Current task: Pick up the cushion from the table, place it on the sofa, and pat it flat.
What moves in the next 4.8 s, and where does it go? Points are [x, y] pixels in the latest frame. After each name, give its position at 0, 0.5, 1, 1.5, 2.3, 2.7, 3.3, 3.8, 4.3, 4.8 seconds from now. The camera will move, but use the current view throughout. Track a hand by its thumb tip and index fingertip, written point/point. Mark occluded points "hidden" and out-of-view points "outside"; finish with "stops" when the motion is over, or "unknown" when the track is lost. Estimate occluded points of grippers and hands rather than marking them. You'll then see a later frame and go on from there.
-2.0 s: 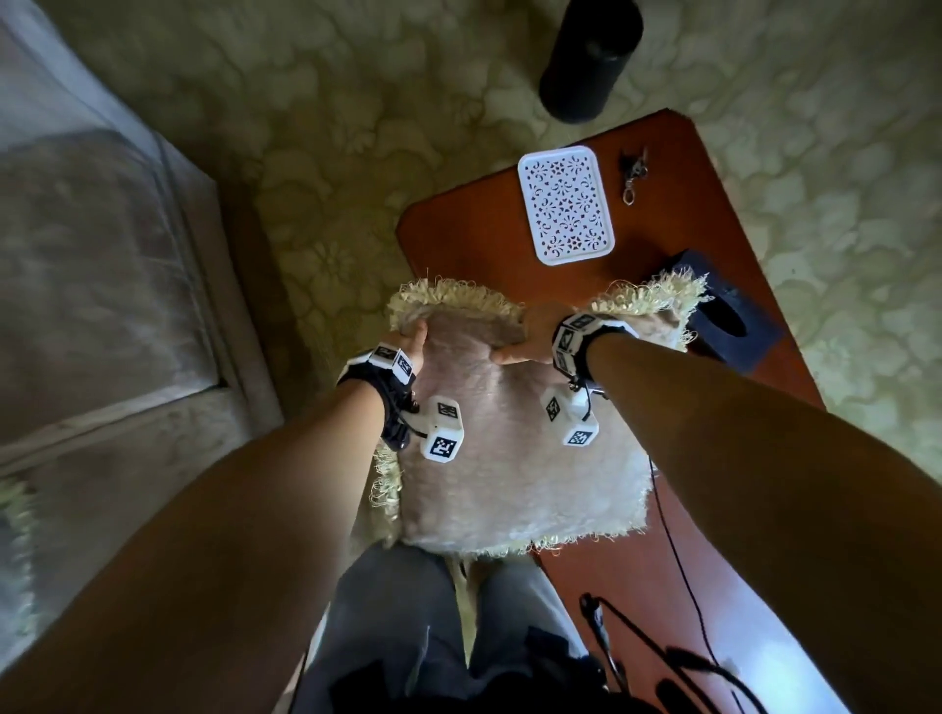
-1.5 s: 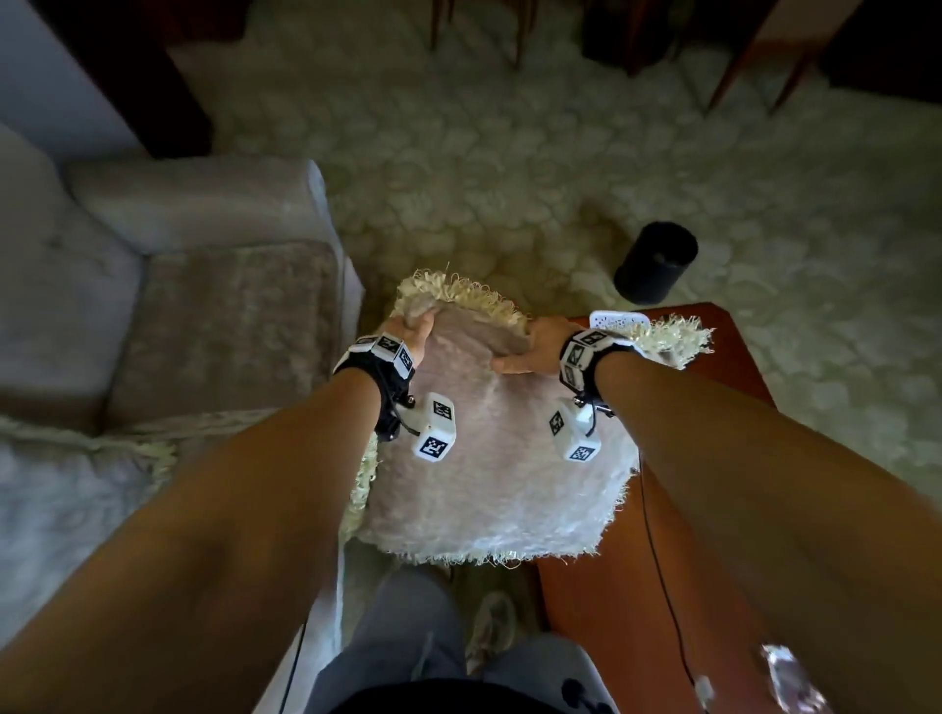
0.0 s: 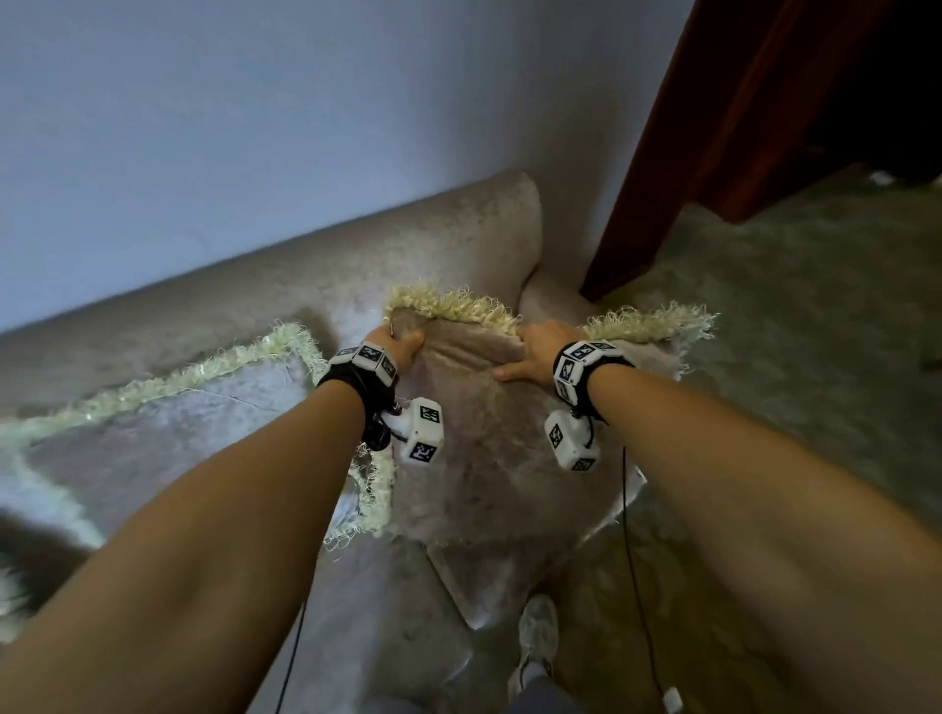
taupe fringed cushion: [515, 427] [485, 375] [463, 368] [453, 365] [449, 356] stops
left hand: [423, 334]/[403, 342] [396, 324]/[376, 345] [375, 328]/[367, 350] [372, 340]/[359, 353] [428, 307]/[410, 286] [413, 326]/[387, 315] [429, 373]/[399, 367] [460, 402]/[442, 384] [444, 396]/[443, 396] [394, 348]/[400, 353]
right hand: [493, 374]/[531, 358] [458, 336]/[477, 315] [429, 334]/[447, 316] [435, 321]/[422, 299] [441, 311]/[432, 286] [466, 316]/[465, 294] [482, 349]/[479, 328] [494, 390]/[480, 371] [494, 374]/[484, 371] [454, 320]/[448, 325]

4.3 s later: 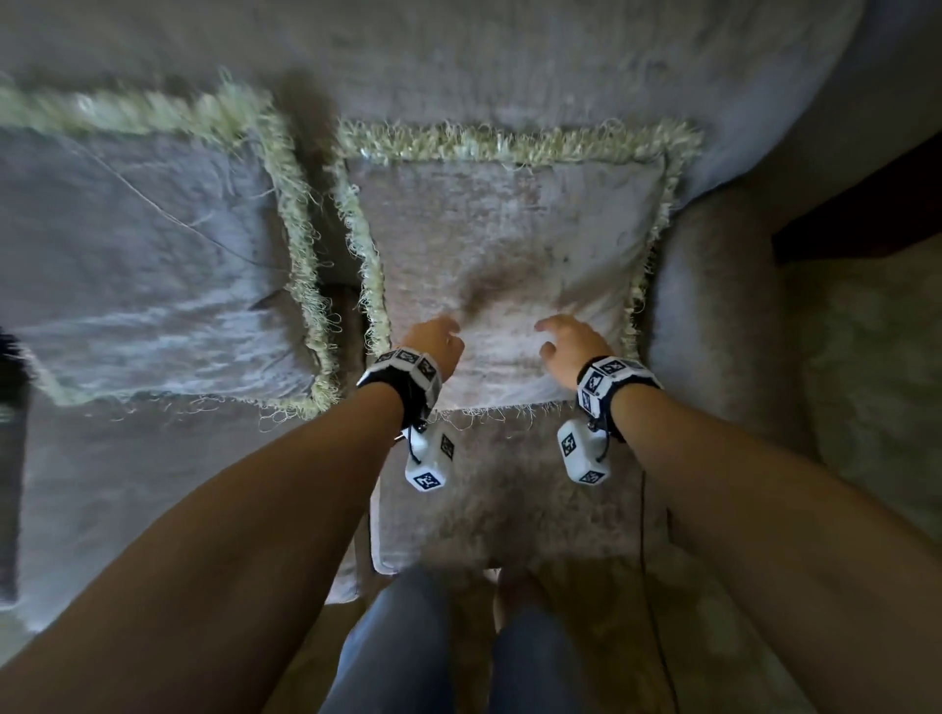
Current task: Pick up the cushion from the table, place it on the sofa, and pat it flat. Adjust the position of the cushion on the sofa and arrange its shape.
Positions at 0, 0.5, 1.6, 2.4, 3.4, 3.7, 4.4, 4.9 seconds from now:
taupe fringed cushion: [505, 272] [505, 272] [502, 277] [534, 271] [581, 195] [555, 219] [520, 194] [517, 198]
left hand: [453, 334]/[457, 328] [387, 229]/[394, 242] [380, 157]/[369, 189] [453, 114]/[449, 134] outside outside/[500, 48] [506, 34]/[487, 35] outside/[489, 7]
right hand: [548, 338]/[538, 322] [519, 228]/[510, 227] [438, 165]/[455, 141] [446, 145]/[488, 131] outside/[676, 21] [622, 5]/[634, 43] outside/[577, 28] [564, 39]/[585, 59]

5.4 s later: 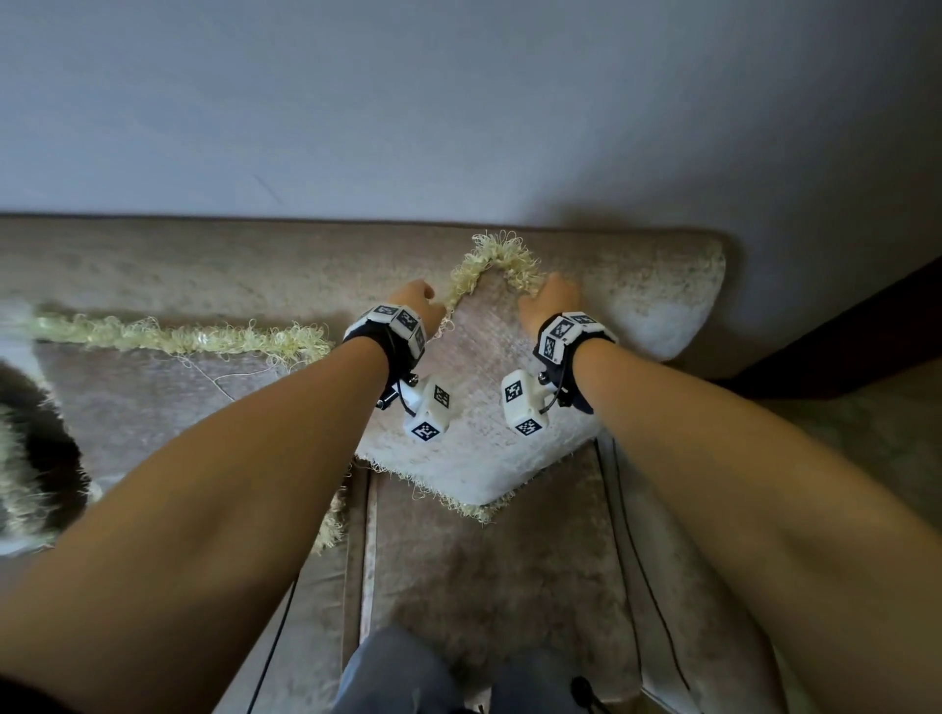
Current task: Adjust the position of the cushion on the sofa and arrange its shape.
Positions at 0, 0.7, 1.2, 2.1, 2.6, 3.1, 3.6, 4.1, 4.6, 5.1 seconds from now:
taupe fringed cushion: [191, 420] [191, 420] [191, 420] [191, 420] [191, 420] [191, 429] [192, 430] [147, 419] [88, 407] [82, 394]
left hand: [441, 304]/[430, 295] [363, 381]/[374, 386] [168, 464]/[194, 460] outside outside [49, 369]/[55, 373] [63, 369]/[61, 378] [1, 341]/[10, 350] outside outside
right hand: [521, 299]/[537, 295] [432, 375]/[435, 396] [278, 432]/[287, 455] [24, 369]/[19, 390] [59, 360]/[65, 377] [86, 355]/[121, 344] [86, 355]/[110, 367] [30, 334]/[65, 353] [33, 326]/[68, 335] [28, 325]/[38, 348]

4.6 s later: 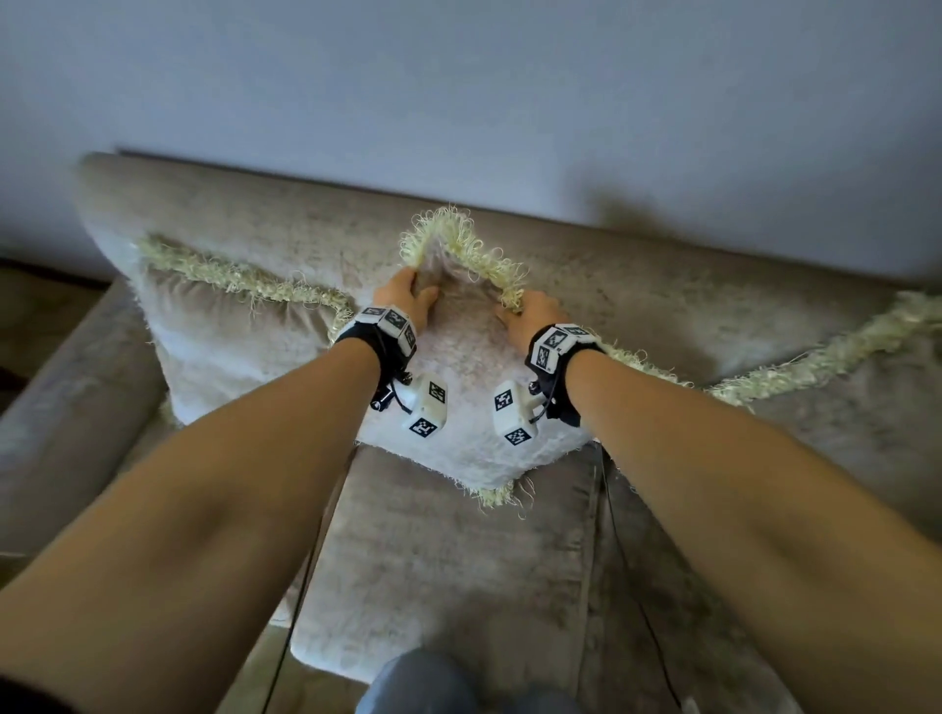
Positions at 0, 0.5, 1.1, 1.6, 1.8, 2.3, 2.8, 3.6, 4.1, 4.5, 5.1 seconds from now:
taupe fringed cushion: [471, 375] [467, 363] [477, 362] [473, 358] [473, 358] [463, 357] [471, 370] stops
left hand: [434, 286]/[421, 280] [446, 270]/[434, 262] [455, 269]/[445, 260] [446, 264]/[440, 260] [442, 264]/[431, 260] [418, 276]/[408, 264] [381, 353]/[389, 363] [166, 422]/[187, 424] outside/[10, 384] outside outside
right hand: [502, 304]/[513, 316] [498, 303]/[502, 323] [514, 305]/[510, 317] [503, 296]/[501, 308] [492, 291]/[495, 303] [485, 287]/[515, 274] [457, 362]/[458, 370] [257, 414]/[249, 444] [65, 382]/[54, 408] [6, 343]/outside [75, 269]/[69, 285]

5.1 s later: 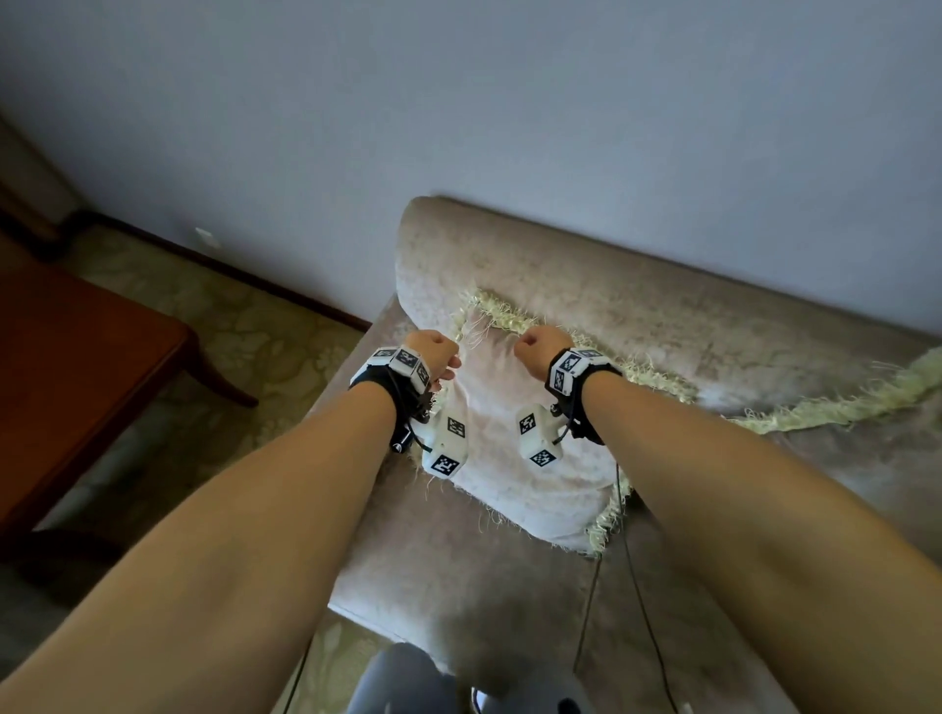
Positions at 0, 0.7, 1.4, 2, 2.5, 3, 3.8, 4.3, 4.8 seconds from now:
taupe fringed cushion: [523, 427] [522, 411] [511, 419] [497, 401] [496, 359] [506, 375] [507, 358] [502, 359] [480, 367]
left hand: [455, 348]/[459, 356] [465, 306]/[451, 306] [466, 324]/[464, 329] [467, 320]/[450, 328] [487, 263]/[484, 270] [495, 284]/[492, 288] [499, 275]/[490, 280] [499, 283]/[484, 284] [448, 275]/[447, 280]
right hand: [521, 344]/[518, 361] [516, 329]/[522, 329] [474, 346]/[507, 357] [490, 320]/[506, 334] [517, 285]/[523, 303] [527, 302]/[542, 327] [528, 294]/[534, 309] [522, 297]/[525, 301] [497, 281]/[507, 271]

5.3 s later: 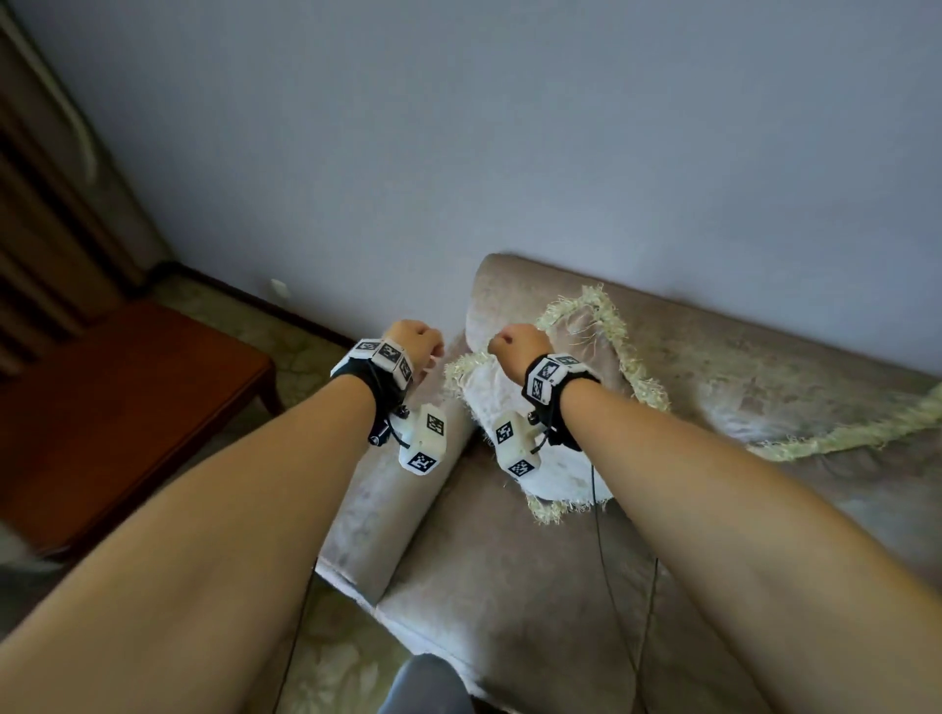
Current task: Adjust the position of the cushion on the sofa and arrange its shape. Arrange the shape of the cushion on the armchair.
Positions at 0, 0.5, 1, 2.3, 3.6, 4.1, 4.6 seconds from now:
left hand: [436, 340]/[442, 352] [189, 381]/[202, 399] outside outside outside outside outside
right hand: [499, 346]/[507, 359] [251, 373]/[277, 386] outside outside outside outside outside

